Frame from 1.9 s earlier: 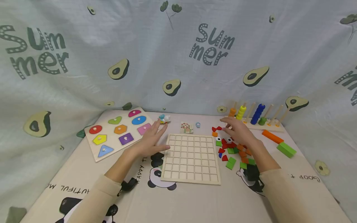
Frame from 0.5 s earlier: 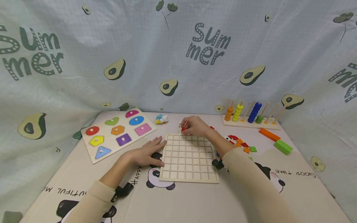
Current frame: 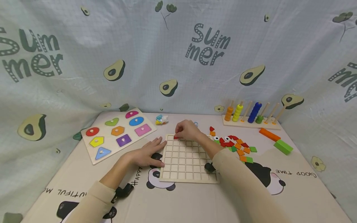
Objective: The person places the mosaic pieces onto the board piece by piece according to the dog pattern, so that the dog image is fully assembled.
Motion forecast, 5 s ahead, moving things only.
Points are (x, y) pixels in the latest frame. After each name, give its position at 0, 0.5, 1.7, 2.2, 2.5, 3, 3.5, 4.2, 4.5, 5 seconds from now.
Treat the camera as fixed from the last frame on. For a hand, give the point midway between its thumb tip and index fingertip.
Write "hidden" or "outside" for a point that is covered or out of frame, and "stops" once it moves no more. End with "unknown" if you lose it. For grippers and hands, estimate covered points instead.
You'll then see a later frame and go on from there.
orange square tile: (213, 133) (213, 133) (214, 134) (209, 126) (192, 130) (182, 137) stops
right hand: (173, 135) (174, 138) (210, 134) (207, 126) (190, 129) (180, 136) (180, 138) (206, 122) (210, 127) (212, 130)

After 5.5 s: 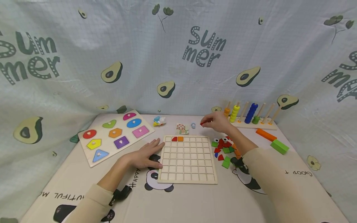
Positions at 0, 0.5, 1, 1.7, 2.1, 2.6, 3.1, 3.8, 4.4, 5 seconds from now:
red quarter-circle tile: (202, 123) (184, 137) (185, 140) stops
red quarter-circle tile: hidden hidden hidden hidden (232, 137) (232, 136) (207, 131) (168, 142) stops
right hand: (199, 125) (182, 137) (183, 139) (207, 129) (226, 135) (228, 137) (205, 131) (167, 141) (166, 143) (178, 134)

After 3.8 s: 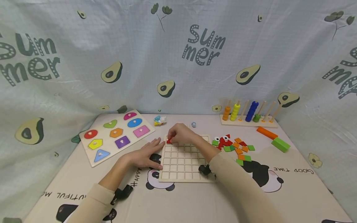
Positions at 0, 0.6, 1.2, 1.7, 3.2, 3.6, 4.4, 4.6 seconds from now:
white eye tile: (217, 139) (217, 139) hidden hidden (189, 132) (175, 142) stops
right hand: (168, 140) (167, 143) (178, 134) (209, 135) (186, 131) (173, 140) (172, 141) (177, 137)

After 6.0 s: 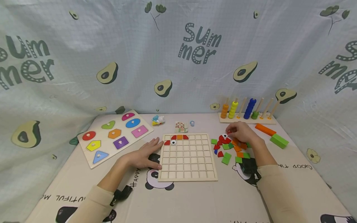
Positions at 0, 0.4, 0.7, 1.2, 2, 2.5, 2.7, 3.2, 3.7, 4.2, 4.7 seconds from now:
red triangle tile: (228, 133) (229, 134) (222, 129) (184, 132) (180, 143) stops
white eye tile: (225, 136) (225, 136) (225, 136) (225, 136) (225, 136) (225, 136) (225, 136) (225, 136) (224, 136) (218, 127) (189, 135)
right hand: (225, 133) (227, 133) (219, 129) (182, 132) (176, 143) (179, 143) (180, 137) (216, 129) (221, 135) (215, 127) (187, 133)

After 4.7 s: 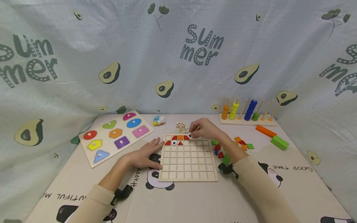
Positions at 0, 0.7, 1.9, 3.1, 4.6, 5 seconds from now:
white eye tile: (190, 135) (187, 142) stops
red quarter-circle tile: (228, 142) (228, 142) hidden (227, 141) (226, 136) (199, 138)
right hand: (188, 134) (184, 141) (197, 129) (223, 140) (221, 136) (197, 138)

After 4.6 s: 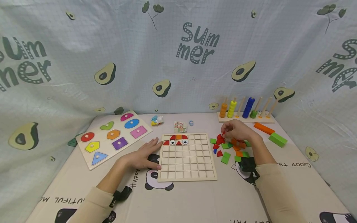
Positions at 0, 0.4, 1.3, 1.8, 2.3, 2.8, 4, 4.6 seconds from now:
red quarter-circle tile: (224, 134) (197, 137) (191, 141) stops
green square tile: (213, 141) (213, 141) (213, 141) (213, 141) (213, 141) (212, 141) (167, 146) (166, 148)
right hand: (219, 135) (195, 137) (188, 144) (190, 141) (210, 131) (210, 141) (164, 144) (163, 147)

